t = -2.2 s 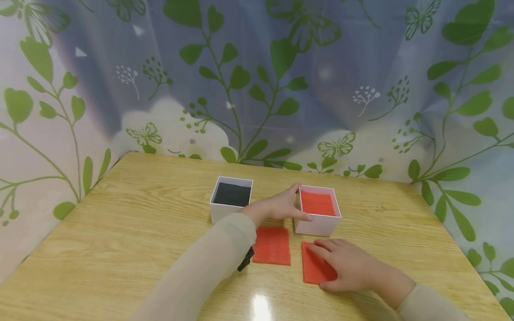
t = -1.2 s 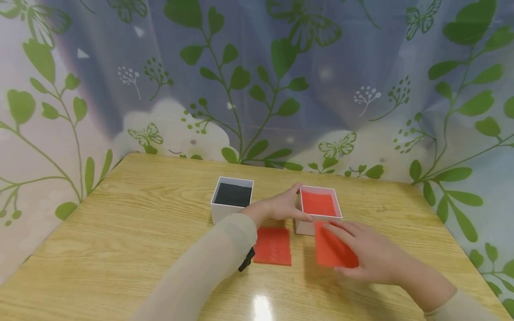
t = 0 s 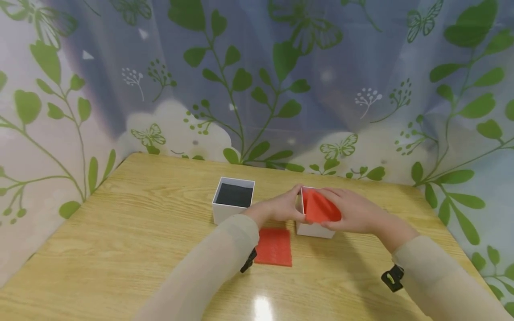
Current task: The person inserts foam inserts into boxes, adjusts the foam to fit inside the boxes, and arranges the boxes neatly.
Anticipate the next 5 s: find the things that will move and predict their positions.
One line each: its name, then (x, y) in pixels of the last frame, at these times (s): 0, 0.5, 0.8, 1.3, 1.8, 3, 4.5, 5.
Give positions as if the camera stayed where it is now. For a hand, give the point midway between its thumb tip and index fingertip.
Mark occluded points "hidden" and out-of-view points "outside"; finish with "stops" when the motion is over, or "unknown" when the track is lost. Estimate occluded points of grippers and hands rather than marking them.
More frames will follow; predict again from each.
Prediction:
right hand: (315, 204) (312, 197) (311, 194) (313, 196) (314, 196) (307, 194) (332, 212) (334, 219)

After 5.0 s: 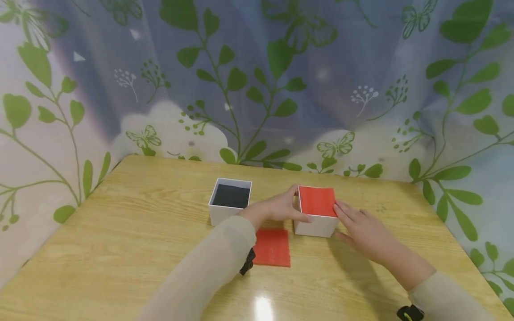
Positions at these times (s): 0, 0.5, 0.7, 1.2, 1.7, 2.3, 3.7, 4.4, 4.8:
right hand: (331, 218) (331, 221) (330, 221) (324, 210) (322, 207) (320, 207) (300, 206) (306, 209) (314, 209)

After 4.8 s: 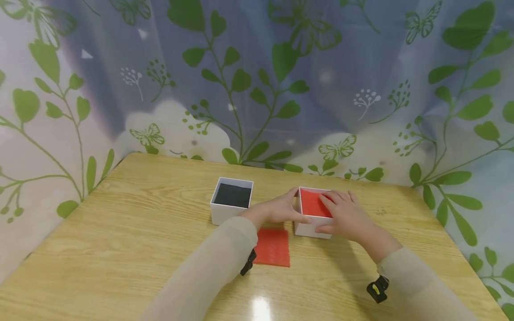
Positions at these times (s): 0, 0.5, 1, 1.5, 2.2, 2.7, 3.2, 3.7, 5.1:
right hand: (315, 210) (307, 210) (300, 210) (300, 215) (302, 218) (302, 219) (313, 220) (326, 221) (307, 209)

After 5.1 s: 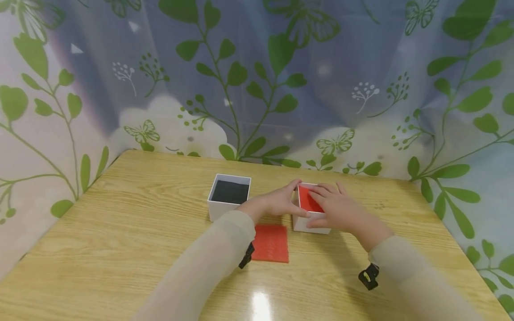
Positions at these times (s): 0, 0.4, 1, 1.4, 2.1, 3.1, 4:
right hand: (305, 205) (298, 206) (299, 218) (304, 218) (317, 220) (317, 238) (288, 252)

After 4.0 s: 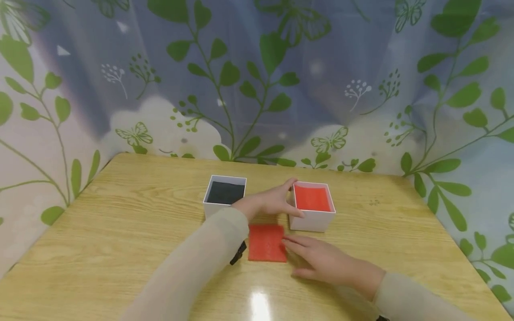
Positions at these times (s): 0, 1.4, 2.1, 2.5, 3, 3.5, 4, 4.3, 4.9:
red square foam insert: (267, 243) (275, 248) (305, 257) (315, 252) (325, 237) (323, 213) (318, 205) (315, 201) (314, 196)
right hand: (285, 251) (270, 246) (297, 253) (308, 249) (318, 232) (319, 212) (311, 203) (309, 203) (308, 199)

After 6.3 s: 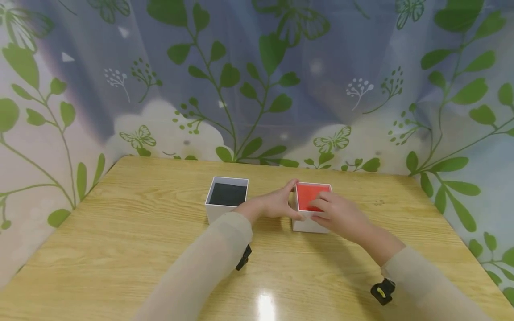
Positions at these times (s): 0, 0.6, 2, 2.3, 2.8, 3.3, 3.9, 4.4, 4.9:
right hand: (309, 213) (320, 215) (310, 208) (307, 207) unknown

